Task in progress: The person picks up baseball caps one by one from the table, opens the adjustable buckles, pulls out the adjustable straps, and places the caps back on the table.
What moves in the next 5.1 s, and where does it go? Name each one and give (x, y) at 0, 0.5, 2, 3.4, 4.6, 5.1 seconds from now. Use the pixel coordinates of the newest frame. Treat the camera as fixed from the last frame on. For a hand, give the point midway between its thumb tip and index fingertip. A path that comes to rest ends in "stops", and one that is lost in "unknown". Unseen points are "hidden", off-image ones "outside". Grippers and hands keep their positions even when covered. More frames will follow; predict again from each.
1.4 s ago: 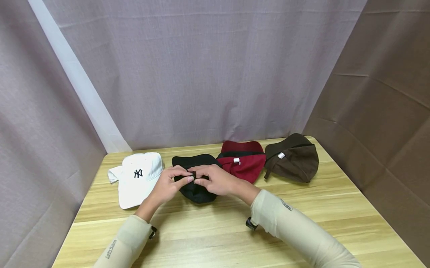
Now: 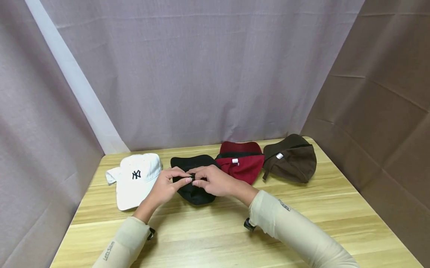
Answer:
right hand: (205, 185) (202, 186) (206, 186) (203, 176) stops

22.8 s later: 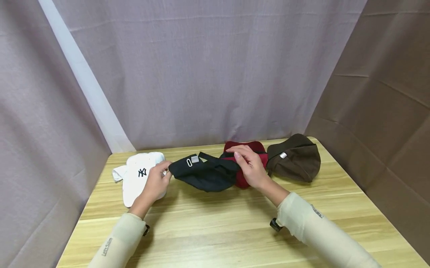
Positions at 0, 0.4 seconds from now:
black baseball cap: (205, 173) (194, 158)
right hand: (237, 153) (248, 147)

